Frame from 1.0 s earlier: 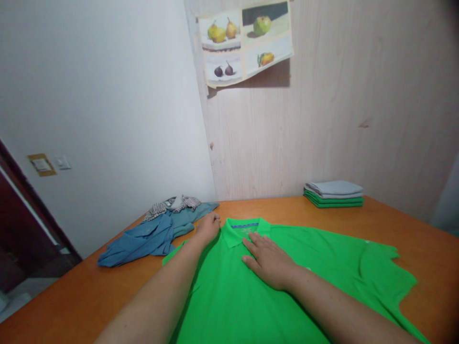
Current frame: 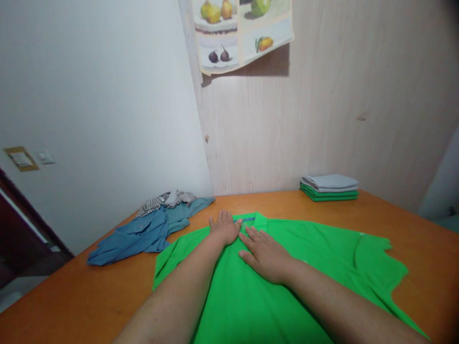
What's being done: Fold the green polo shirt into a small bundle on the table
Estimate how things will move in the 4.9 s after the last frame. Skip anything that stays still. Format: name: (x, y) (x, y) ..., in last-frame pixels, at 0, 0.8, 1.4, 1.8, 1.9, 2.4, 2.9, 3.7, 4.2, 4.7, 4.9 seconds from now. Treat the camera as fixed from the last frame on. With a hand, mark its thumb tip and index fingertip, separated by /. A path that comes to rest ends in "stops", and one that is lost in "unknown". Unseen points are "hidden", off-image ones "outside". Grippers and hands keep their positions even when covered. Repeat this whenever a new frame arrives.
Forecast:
left hand: (241, 219)/(230, 213) (220, 202)/(223, 205) (241, 223)/(235, 215) (242, 222)/(236, 214) (243, 221)/(236, 214) (254, 227)/(246, 216) (253, 227)/(245, 216) unknown

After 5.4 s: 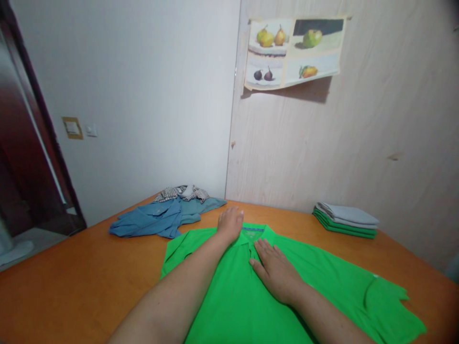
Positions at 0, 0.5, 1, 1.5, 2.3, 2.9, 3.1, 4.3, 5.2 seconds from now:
green polo shirt: (247, 292) (239, 304) (235, 318) (233, 316) (233, 316) (234, 299) (233, 297) hidden (241, 300)
left hand: (242, 213)/(239, 208) (203, 217)/(203, 220) (190, 263)/(192, 259) (122, 240)/(127, 244) (120, 255)/(123, 262) (161, 247)/(162, 247) (161, 240)/(163, 240) unknown

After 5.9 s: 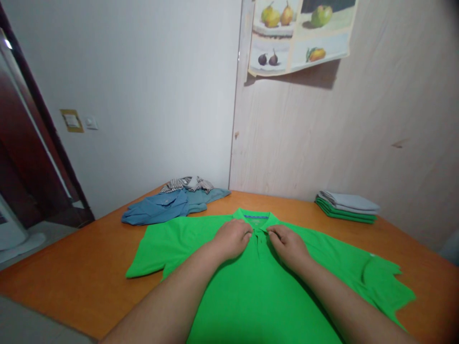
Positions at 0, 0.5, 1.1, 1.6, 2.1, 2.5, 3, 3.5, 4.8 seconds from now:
left hand: (251, 235)/(251, 236) (255, 245)/(261, 241) (255, 247)/(261, 243) (256, 247)/(260, 242) (254, 245)/(261, 238) (252, 245)/(261, 247) (253, 246)/(260, 248) unknown
right hand: (270, 234)/(266, 232) (267, 242)/(263, 240) stops

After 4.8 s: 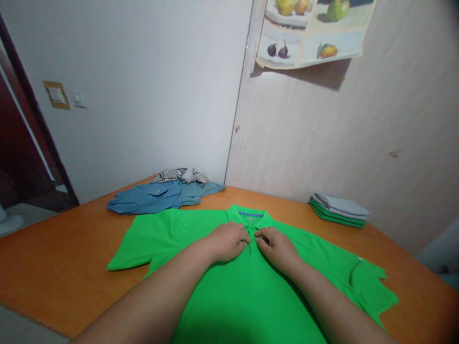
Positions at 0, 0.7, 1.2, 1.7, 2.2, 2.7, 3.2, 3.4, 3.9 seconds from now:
left hand: (245, 245)/(251, 246) (244, 240)/(247, 240) (246, 242)/(249, 236) (247, 243)/(251, 237) (248, 244)/(254, 243) (247, 244)/(251, 242) (248, 243)/(248, 237) (245, 239)/(243, 237) (247, 239)/(251, 235)

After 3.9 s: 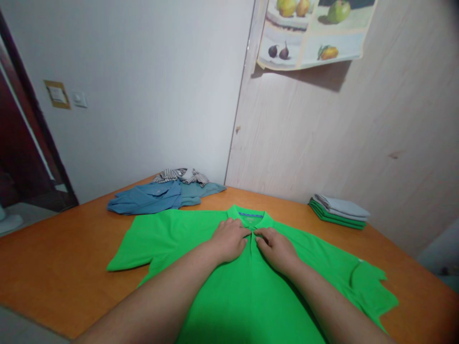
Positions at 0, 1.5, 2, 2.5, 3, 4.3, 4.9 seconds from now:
green polo shirt: (250, 285) (247, 278) (244, 274) stops
left hand: (247, 240)/(251, 236) (244, 231)/(245, 237) (246, 228)/(246, 229) (247, 228)/(248, 230) (249, 226)/(249, 227) (252, 227)/(252, 229) (255, 228)/(254, 231)
right hand: (257, 239)/(253, 234) (258, 233)/(253, 232) (258, 232)/(251, 230) (260, 232)/(255, 233) (258, 228)/(252, 227) (261, 227)/(258, 231) (259, 231)/(257, 232)

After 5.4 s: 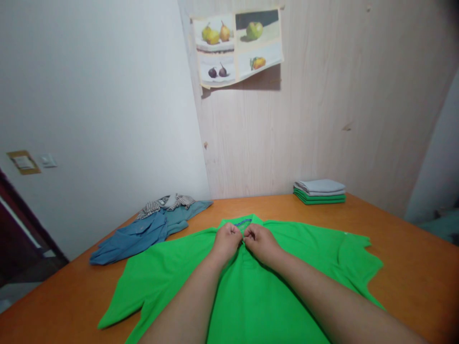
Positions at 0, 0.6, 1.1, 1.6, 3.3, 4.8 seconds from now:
left hand: (243, 234)/(239, 236) (246, 233)/(235, 228) (243, 233)/(234, 228) (245, 230)/(233, 228) (238, 238)/(239, 234) (243, 252)/(241, 255)
right hand: (247, 239)/(245, 240) (247, 238)/(246, 239) (246, 240)/(245, 239) (244, 239)/(245, 238) (254, 228)/(250, 225) (251, 248)/(248, 237)

